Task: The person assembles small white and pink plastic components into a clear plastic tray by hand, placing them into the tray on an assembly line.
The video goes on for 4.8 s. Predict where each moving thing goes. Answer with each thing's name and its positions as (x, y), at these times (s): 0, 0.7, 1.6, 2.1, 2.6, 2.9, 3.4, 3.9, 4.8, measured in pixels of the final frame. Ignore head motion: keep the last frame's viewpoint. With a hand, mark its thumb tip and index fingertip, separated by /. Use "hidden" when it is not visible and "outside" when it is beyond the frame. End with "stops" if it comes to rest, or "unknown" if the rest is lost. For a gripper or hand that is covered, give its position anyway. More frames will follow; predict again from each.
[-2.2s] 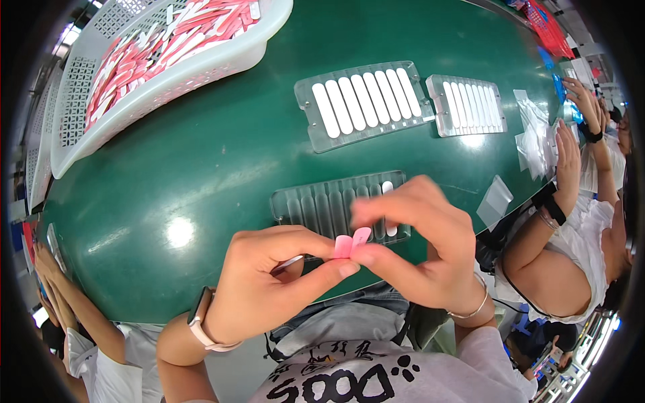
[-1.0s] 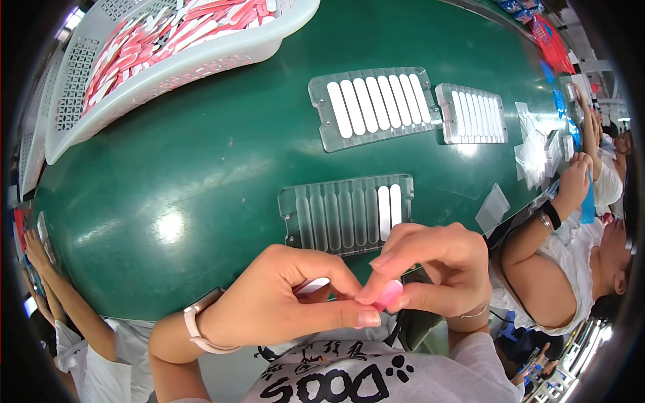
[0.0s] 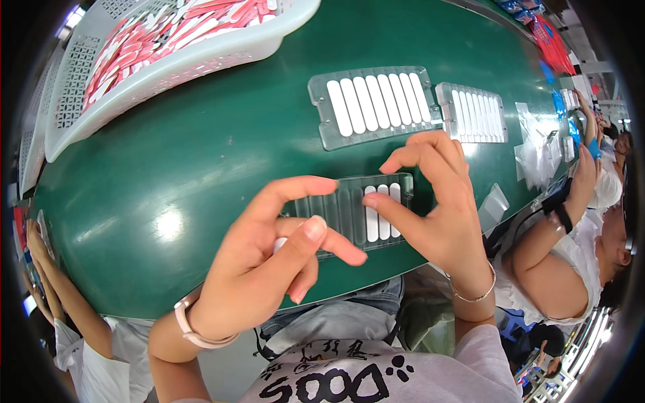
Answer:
clear plastic slotted tray: (348, 214) (348, 214) (348, 214) (348, 214) (348, 214) (348, 214) (375, 240) (393, 177) (388, 200)
pink and white plastic strip: (384, 213) (384, 213) (384, 213) (384, 213) (384, 213) (384, 213) (407, 207) (427, 201) (429, 197)
pink and white plastic strip: (371, 214) (369, 212) (369, 212) (369, 212) (369, 212) (369, 212) (396, 202) (419, 192) (418, 200)
pink and white plastic strip: (326, 248) (354, 270) (360, 231) (370, 219) (359, 212) (359, 212) (393, 244) (405, 181) (405, 203)
left hand: (312, 214)/(327, 184) (329, 234)/(353, 249) (294, 208)/(259, 160) (284, 206)/(262, 163) (290, 211)/(267, 175) (289, 206)/(266, 174) (276, 187)/(259, 163) (303, 200)/(300, 177) (247, 158)/(275, 115)
right hand: (385, 196)/(391, 164) (368, 286)/(369, 298) (376, 239)/(366, 229) (362, 252)/(366, 238) (353, 257)/(367, 203) (365, 275)/(356, 211) (397, 270)/(404, 245) (443, 177)/(413, 185) (411, 240)/(410, 210)

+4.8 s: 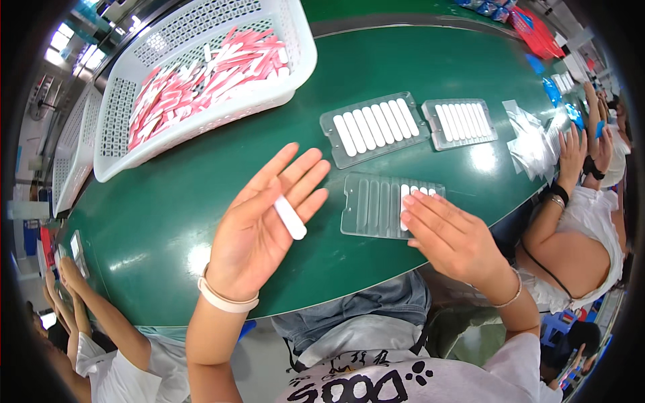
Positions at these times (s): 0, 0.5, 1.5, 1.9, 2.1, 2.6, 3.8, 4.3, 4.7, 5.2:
pink and white plastic strip: (423, 197) (412, 212) stops
pink and white plastic strip: (414, 201) (404, 213) stops
pink and white plastic strip: hidden hidden (382, 249) (385, 219) (386, 218) hidden (383, 212) stops
pink and white plastic strip: hidden hidden (360, 244) (341, 220) (350, 224) (368, 253) (382, 214) (373, 214) stops
pink and white plastic strip: hidden hidden hidden hidden (338, 227) (353, 243) (346, 203) (366, 244) (367, 226) (363, 213)
left hand: (276, 179)/(294, 148) (323, 213)/(345, 183) (358, 262)/(359, 263) (348, 237)/(338, 245) (347, 243)/(335, 249) (351, 266)/(350, 276) (328, 222)/(322, 213) (334, 231)/(340, 226) (332, 227)/(338, 225) (326, 219)/(333, 207)
right hand: (416, 238)/(409, 211) (363, 244)/(352, 227) (386, 242)/(376, 227) (396, 208)/(400, 197) (399, 203)/(414, 173) (375, 231)/(371, 225) (383, 214)/(392, 196) (380, 245)/(368, 237) (379, 238)/(377, 227) (379, 201)/(375, 187)

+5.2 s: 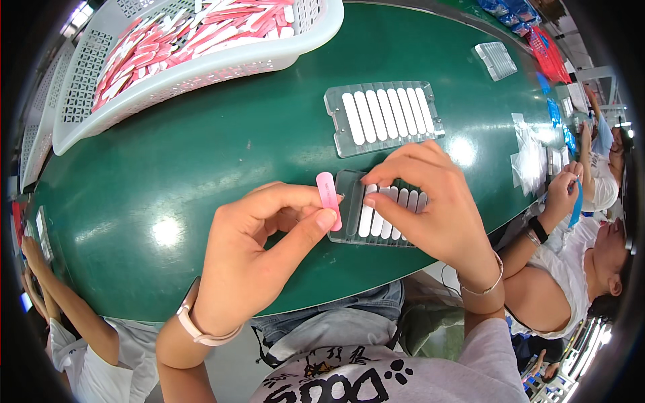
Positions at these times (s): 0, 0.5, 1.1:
pink and white plastic strip: (329, 200) (362, 207) (350, 206)
left hand: (327, 217)/(337, 203) (321, 214)/(329, 190) (358, 257)/(380, 216)
right hand: (383, 198)/(382, 182) (367, 228)/(363, 210) (393, 252)/(423, 187)

